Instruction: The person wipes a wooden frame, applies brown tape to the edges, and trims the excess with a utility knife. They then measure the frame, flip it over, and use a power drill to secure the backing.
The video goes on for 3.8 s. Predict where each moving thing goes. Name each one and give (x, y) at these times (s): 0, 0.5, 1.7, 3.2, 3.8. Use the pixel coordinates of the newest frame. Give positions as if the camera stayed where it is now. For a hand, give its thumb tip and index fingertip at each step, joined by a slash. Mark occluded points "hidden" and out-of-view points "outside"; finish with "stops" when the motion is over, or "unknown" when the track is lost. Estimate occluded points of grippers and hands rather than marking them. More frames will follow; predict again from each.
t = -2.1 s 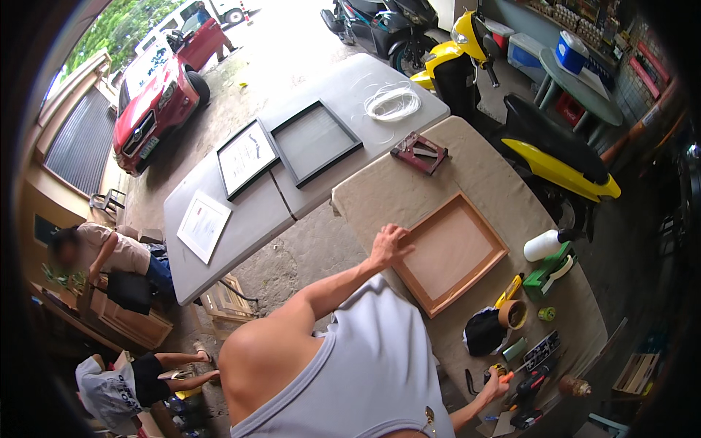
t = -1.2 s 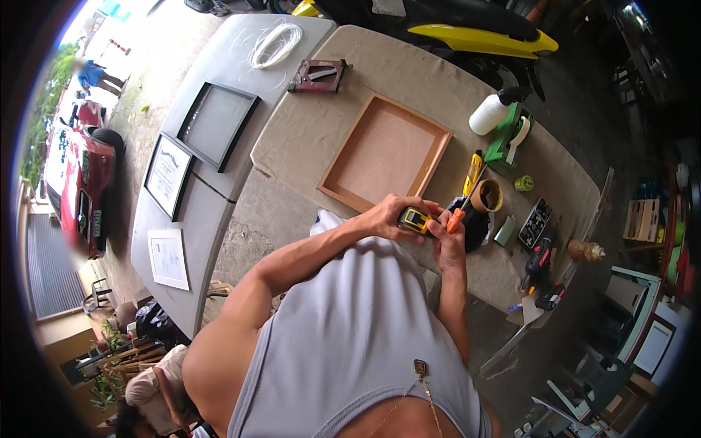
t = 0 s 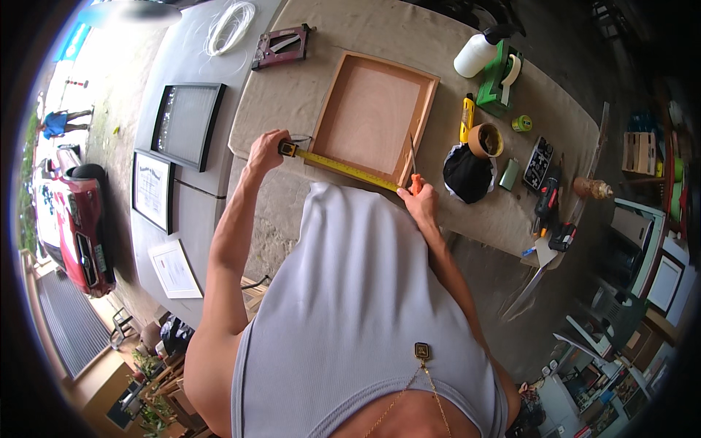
yellow and black tape measure: (288, 148) (290, 149) (346, 167) (359, 175) (360, 175)
orange-handled screwdriver: (415, 175) (418, 178) (420, 177) (389, 205) (385, 209)
left hand: (278, 152)/(286, 142) (281, 151)/(290, 142) (357, 178)/(348, 162) (355, 175)/(356, 169) (355, 173)/(357, 169)
right hand: (400, 189)/(412, 188) (402, 188)/(415, 187) (402, 190)/(417, 184) (390, 217)/(396, 208) (386, 220)/(391, 213)

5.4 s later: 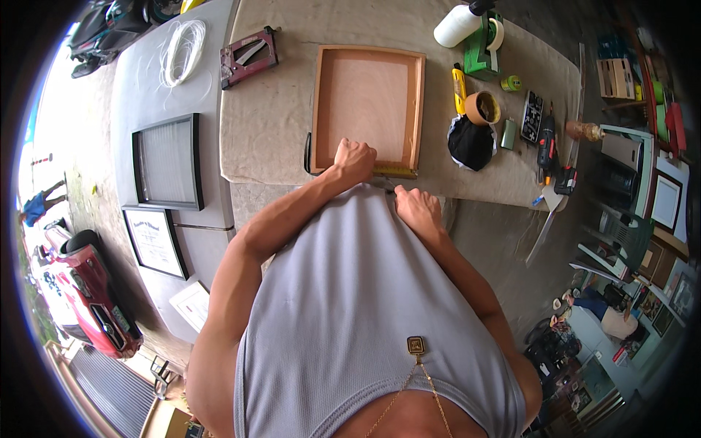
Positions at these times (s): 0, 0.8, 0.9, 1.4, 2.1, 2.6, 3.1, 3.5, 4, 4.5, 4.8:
yellow and black tape measure: (369, 168) (364, 165) (364, 166) (359, 166) (370, 73) (374, 52) stops
orange-handled screwdriver: (396, 192) (425, 172) (425, 170) (416, 156) (430, 64) (427, 44) (428, 47) (427, 46) (423, 56) (416, 70) (416, 70)
left hand: (363, 169)/(364, 163) (359, 163)/(358, 163) (359, 163)/(357, 162) (355, 160)/(354, 161) (365, 73)/(363, 75) (367, 48)/(367, 51) stops
right hand: (401, 196)/(403, 195) (421, 188)/(433, 182) (420, 185)/(432, 179) (413, 167)/(417, 160) (425, 78)/(431, 72) (425, 59)/(428, 55) (426, 62)/(429, 58) (425, 60)/(430, 59) (419, 64)/(428, 66) (418, 80)/(420, 73) (417, 78)/(418, 70)

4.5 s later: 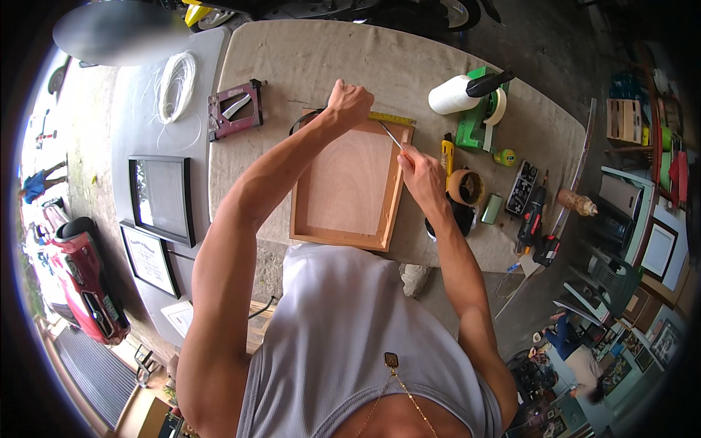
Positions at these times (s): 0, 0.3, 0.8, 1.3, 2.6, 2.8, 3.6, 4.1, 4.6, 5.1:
yellow and black tape measure: (365, 113) (364, 114) (365, 113) (337, 106) (422, 214) stops
orange-handled screwdriver: (400, 147) (399, 147) (392, 136) (379, 115) (454, 221) (449, 215) (455, 218) stops
left hand: (359, 109)/(359, 110) (358, 110)/(359, 111) (360, 110)/(360, 109) (367, 112)/(366, 114) (449, 204)/(431, 184) (438, 209)/(428, 182) (384, 207)/(385, 185) (302, 192)/(294, 172) (287, 186)/(276, 177) (340, 307)/(336, 309)
right hand: (401, 156)/(405, 146) (401, 155)/(403, 144) (401, 149)/(403, 148) (393, 125)/(393, 124) (446, 225)/(456, 214) (444, 222)/(454, 212) (445, 226)/(460, 216) (393, 256)/(407, 253) (433, 238)/(440, 234) (407, 239)/(406, 233)

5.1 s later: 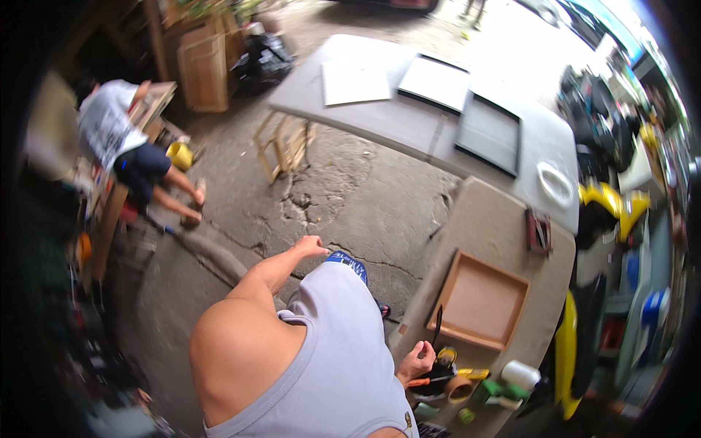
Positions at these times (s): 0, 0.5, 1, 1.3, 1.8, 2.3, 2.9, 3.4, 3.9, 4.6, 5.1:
left hand: (329, 252)/(322, 245) (251, 292)/(250, 295) (219, 301)/(225, 305) (222, 308)/(228, 308) (169, 331)/(171, 331) (106, 290)/(107, 291) (86, 222)/(86, 219) (90, 216)/(91, 215) stops
right hand: (420, 343)/(424, 343) (331, 253)/(335, 250) (290, 216)/(296, 217) (208, 196)/(212, 196) (185, 243)/(189, 242) (159, 260)/(162, 261) (132, 278)/(135, 281) (115, 290)/(120, 294) (112, 283)/(116, 287) stops

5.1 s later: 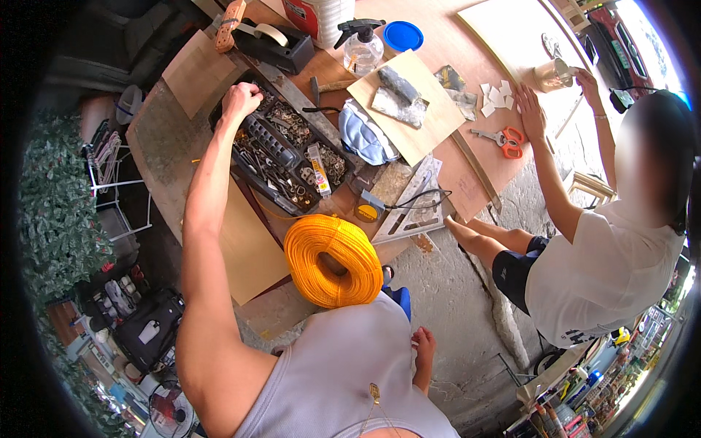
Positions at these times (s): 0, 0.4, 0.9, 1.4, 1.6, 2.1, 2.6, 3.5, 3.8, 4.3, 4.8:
small metal frame hangers: hidden hidden hidden hidden (256, 96) hidden hidden hidden (419, 387) (486, 388) hidden
left hand: (259, 92)/(258, 90) (260, 91)/(264, 94) (283, 116)/(281, 111) (279, 99)/(274, 102) (259, 85)/(257, 92) (296, 116)/(288, 111) (294, 105)/(285, 104) (403, 367)/(399, 367) (422, 393)/(417, 392) (488, 394)/(485, 392) (536, 357)/(533, 355)
right hand: (419, 329)/(418, 328) (419, 329)/(418, 327) (417, 327)/(416, 325) (414, 332)/(413, 330) (410, 334)/(410, 332) (403, 336)/(402, 334) (394, 334)/(394, 333) (403, 385)/(411, 377) (417, 399)/(424, 396) (485, 396)/(487, 396) (534, 380)/(532, 378)

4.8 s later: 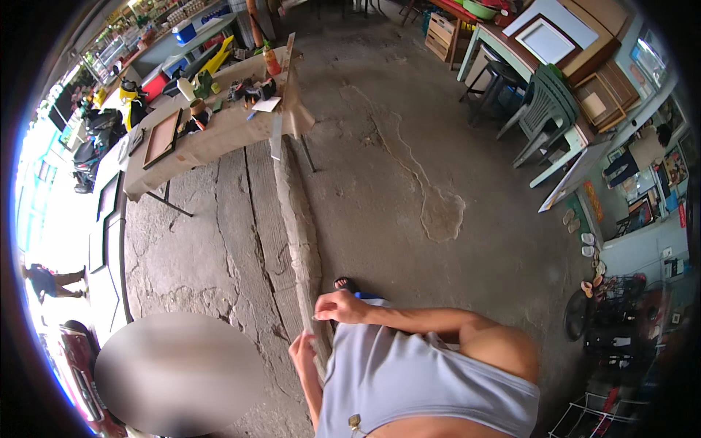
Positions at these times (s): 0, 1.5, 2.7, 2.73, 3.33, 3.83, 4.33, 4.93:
small metal frame hangers: hidden (161, 153) (160, 149) (160, 147) (161, 137) (159, 137) (159, 138) (150, 133)
left hand: (304, 336)/(312, 344) (158, 157)/(159, 152) (160, 149)/(162, 147) (160, 147)/(162, 146) (159, 139)/(160, 138) (159, 140)/(160, 138) (159, 139)/(162, 141) (148, 133)/(150, 132)
right hand: (317, 317)/(317, 315) (172, 138)/(174, 138) (165, 136)/(167, 137) (164, 136)/(166, 136) (162, 137)/(163, 137) (160, 136)/(161, 136) (160, 137)/(162, 134) (265, 100)/(270, 93)

